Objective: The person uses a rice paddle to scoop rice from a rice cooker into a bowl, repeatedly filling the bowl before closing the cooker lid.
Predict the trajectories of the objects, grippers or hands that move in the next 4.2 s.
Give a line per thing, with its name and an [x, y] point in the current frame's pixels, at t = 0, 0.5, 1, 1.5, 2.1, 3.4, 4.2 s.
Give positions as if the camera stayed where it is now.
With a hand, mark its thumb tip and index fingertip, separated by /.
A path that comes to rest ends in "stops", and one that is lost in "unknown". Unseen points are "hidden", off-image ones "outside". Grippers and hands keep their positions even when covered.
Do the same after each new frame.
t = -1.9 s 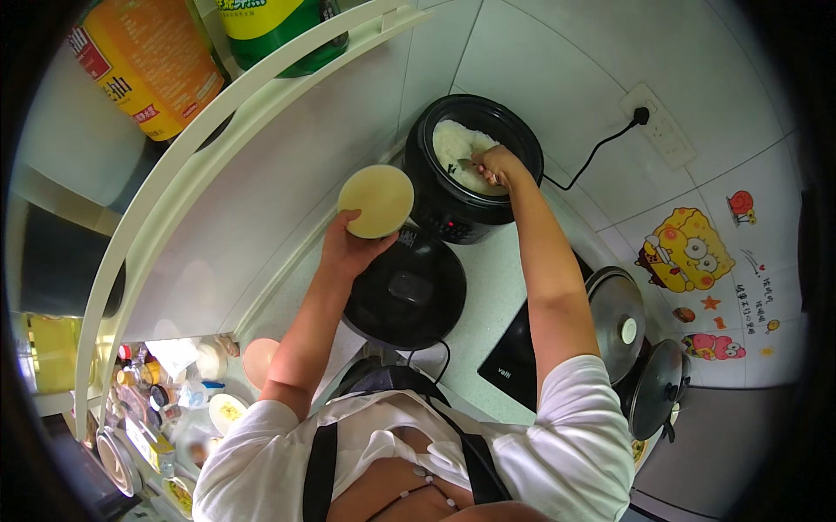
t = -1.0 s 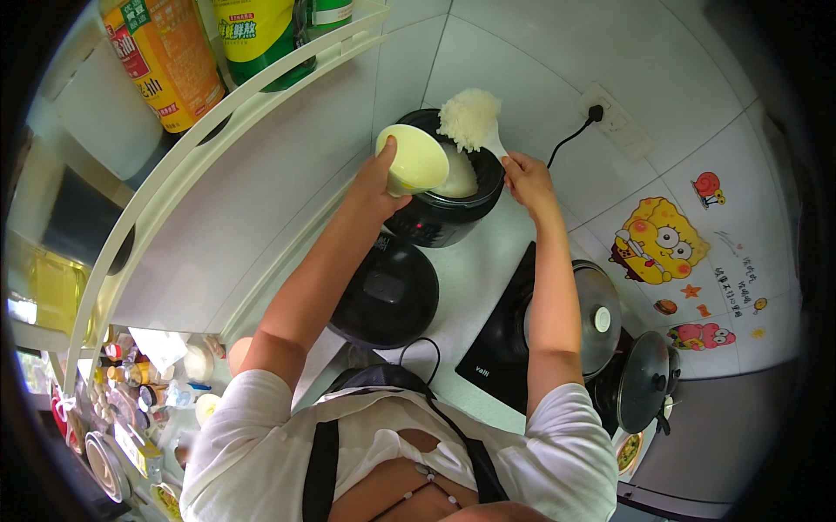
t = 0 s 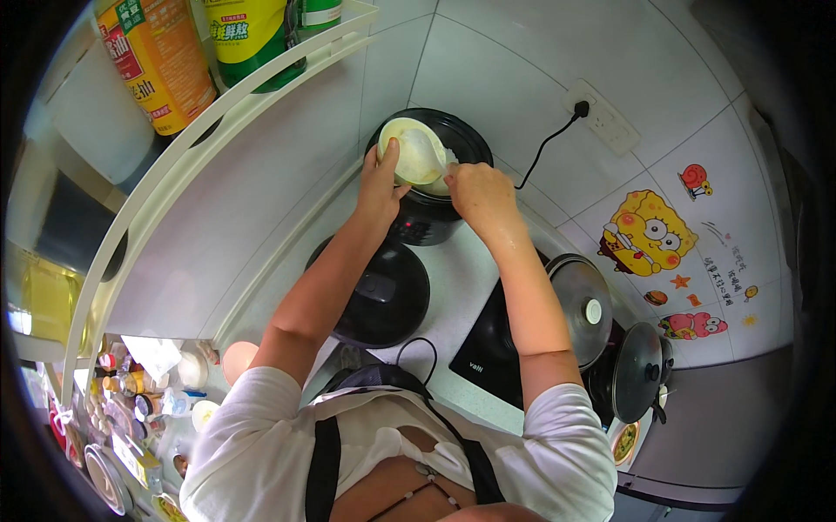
yellow-green bowl: [410, 151] [410, 145] [416, 145] [416, 145] [415, 145] [393, 147] [359, 172]
white rice paddle: [428, 155] [444, 132] [442, 139] [431, 140] [448, 126] [471, 123] [452, 165]
left hand: [390, 138]/[388, 142] [384, 127]/[391, 136] [386, 129]/[398, 139] [389, 128]/[395, 138] [381, 129]/[397, 138] [358, 132]/[374, 142] [325, 161]/[342, 167]
right hand: [453, 178]/[459, 181] [469, 159]/[467, 158] [476, 163]/[473, 156] [456, 167]/[455, 161] [474, 157]/[475, 148] [490, 156]/[486, 149] [466, 167]/[468, 170]

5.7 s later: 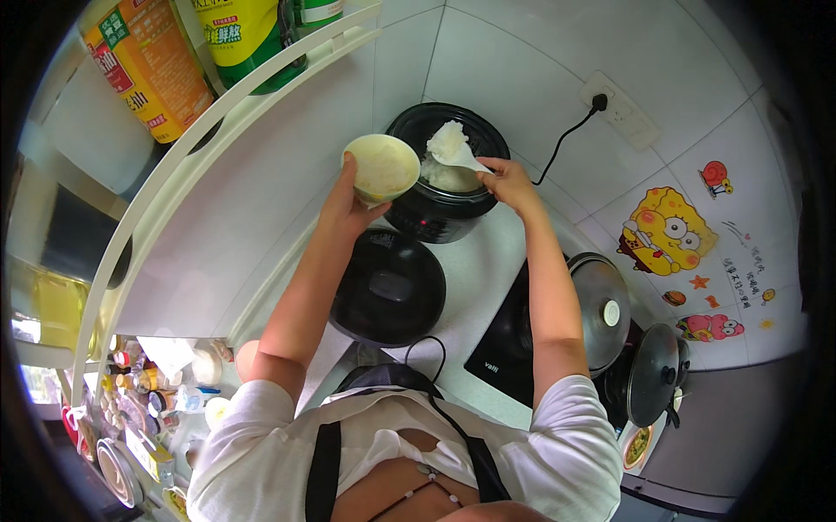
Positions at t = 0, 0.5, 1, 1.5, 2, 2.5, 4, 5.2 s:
yellow-green bowl: [381, 168] [423, 149] [421, 146] [422, 145] [419, 145] [417, 147] [410, 157] [359, 187]
white rice paddle: [458, 151] [457, 129] [469, 121] [440, 135] [445, 127] [444, 123] [444, 131] [437, 135]
left hand: [346, 152]/[363, 158] [390, 126]/[405, 140] [383, 127]/[403, 140] [388, 128]/[402, 138] [381, 127]/[401, 139] [380, 129]/[400, 140] [369, 138]/[393, 150] [319, 179]/[345, 181]
right hand: [477, 174]/[476, 161] [490, 165]/[487, 141] [499, 160]/[500, 135] [473, 170]/[471, 148] [475, 165]/[475, 142] [477, 159]/[477, 135] [478, 163]/[479, 139] [468, 144]/[467, 146]

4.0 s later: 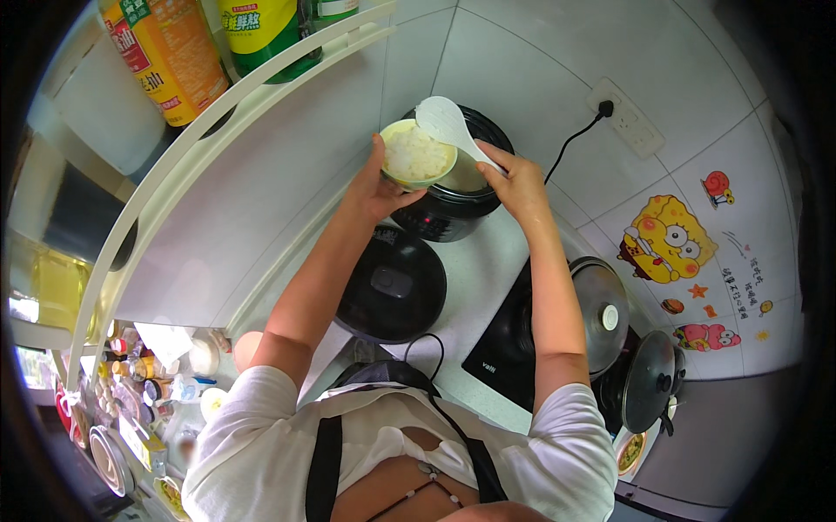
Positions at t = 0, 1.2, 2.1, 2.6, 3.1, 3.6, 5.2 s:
yellow-green bowl: [417, 154] [365, 182] [367, 186] [372, 188] [371, 195] [375, 198] [383, 205]
white rice paddle: [452, 129] [444, 134] [438, 169] [450, 146] [438, 143] [446, 131] [455, 179]
left hand: [377, 134]/[401, 147] [326, 172]/[351, 175] [330, 174]/[355, 179] [335, 177]/[360, 182] [333, 184]/[357, 189] [335, 186]/[357, 191] [348, 193]/[367, 199]
right hand: [485, 162]/[486, 139] [474, 144]/[473, 146] [464, 161]/[465, 164] [468, 152]/[467, 152] [462, 143]/[462, 148] [475, 139]/[474, 142] [479, 165]/[483, 169]

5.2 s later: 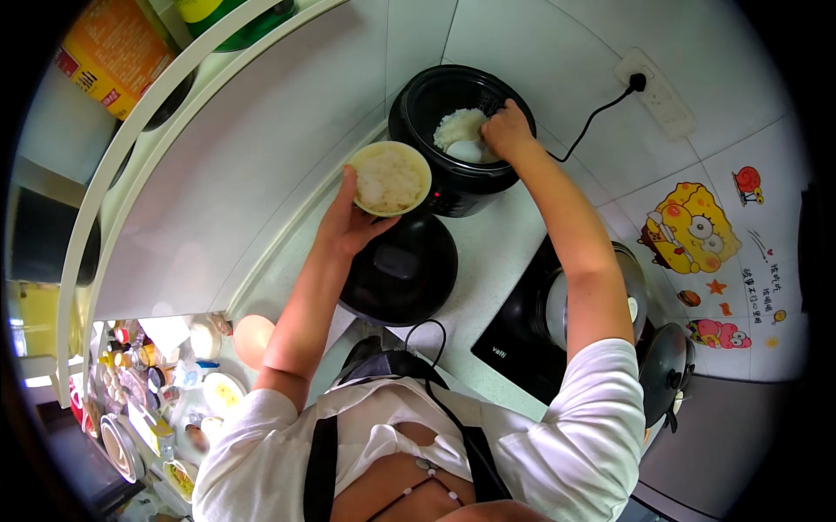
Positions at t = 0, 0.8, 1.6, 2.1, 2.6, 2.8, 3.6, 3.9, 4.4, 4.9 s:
yellow-green bowl: [388, 177] [394, 167] [407, 151] [402, 149] [399, 158] [394, 160] [394, 163] [394, 164] [402, 159] [409, 163]
white rice paddle: [469, 149] [473, 125] [436, 117] [481, 105] [490, 122] [490, 126] [451, 114] [446, 106] [483, 105] [441, 157]
left hand: [348, 166]/[371, 171] [356, 153]/[370, 163] [365, 137]/[385, 144] [361, 138]/[379, 142] [357, 144]/[377, 147] [355, 147]/[373, 151] [352, 151]/[371, 155] [352, 154]/[371, 158] [364, 146]/[378, 151] [368, 146]/[390, 154]
right hand: [495, 135]/[500, 139] [501, 124]/[502, 136] [480, 153]/[481, 139] [512, 138]/[511, 124] [511, 127]/[518, 124] [506, 122]/[514, 118] [465, 113]/[469, 112] [462, 112]/[468, 114] [508, 133]/[511, 122] [495, 204]/[476, 180]

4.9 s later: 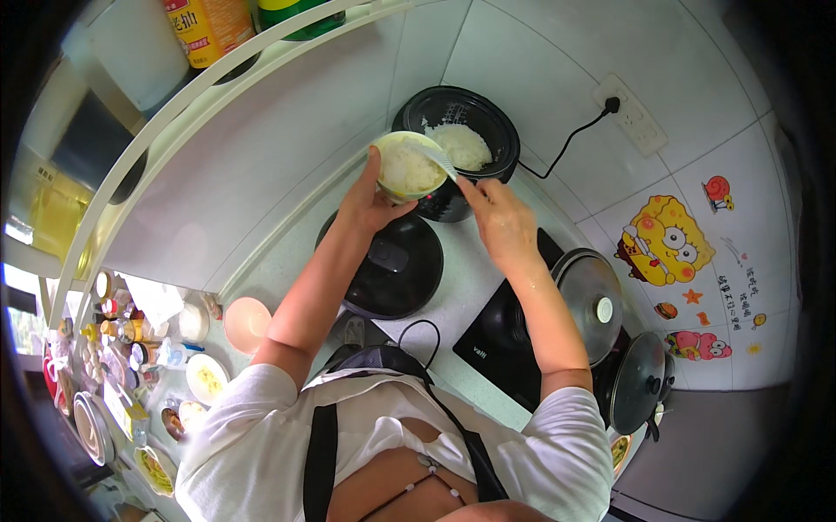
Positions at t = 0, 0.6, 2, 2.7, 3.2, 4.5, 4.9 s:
yellow-green bowl: [408, 166] [405, 202] [207, 496] [179, 473] [172, 458] [181, 465] [181, 465]
white rice paddle: [438, 158] [446, 172] [214, 436] [188, 456] [193, 445] [370, 275] [487, 173]
pink bowl: [248, 325] [248, 325] [248, 325] [248, 325] [248, 325] [271, 296] [352, 215]
left hand: [374, 146]/[391, 158] [362, 176]/[383, 183] [209, 463]/[220, 445] [182, 461]/[187, 448] [175, 456]/[180, 443] [278, 319]/[274, 301] [332, 220]/[345, 207]
right hand: [482, 201]/[466, 178] [480, 225]/[475, 200] [243, 444]/[232, 429] [211, 464]/[204, 450] [221, 458]/[212, 441] [409, 314]/[401, 289] [500, 226]/[505, 205]

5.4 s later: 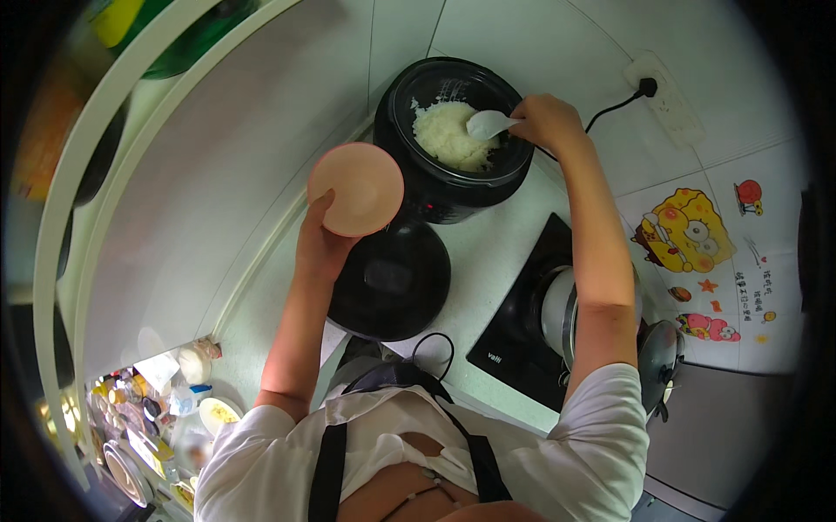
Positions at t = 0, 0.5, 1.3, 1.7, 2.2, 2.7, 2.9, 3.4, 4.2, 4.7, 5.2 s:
white rice paddle: [491, 124] [478, 108] [472, 129] [481, 137] [453, 138] [467, 109] [470, 116] [450, 126] [472, 129] [451, 147] [436, 131]
pink bowl: [355, 189] [362, 184] [368, 193] [367, 192] [362, 183] [365, 157] [356, 164] [346, 179] [356, 190] stops
left hand: [330, 191]/[340, 175] [337, 190]/[348, 177] [342, 191]/[352, 180] [342, 190]/[351, 178] [335, 179]/[349, 170] [343, 167]/[348, 151] [334, 174]/[340, 159] [325, 194]/[331, 174] [335, 204]/[342, 183] [334, 200]/[340, 180] [337, 198]/[344, 178]
right hand: [518, 131]/[520, 122] [511, 96]/[509, 100] [495, 123]/[500, 124] [484, 144]/[495, 136] [458, 139]/[466, 138] [493, 122]/[499, 126] [495, 122]/[500, 120] [471, 126]/[479, 114] [495, 137]/[499, 125] [462, 152]/[475, 146] [443, 134]/[455, 143]

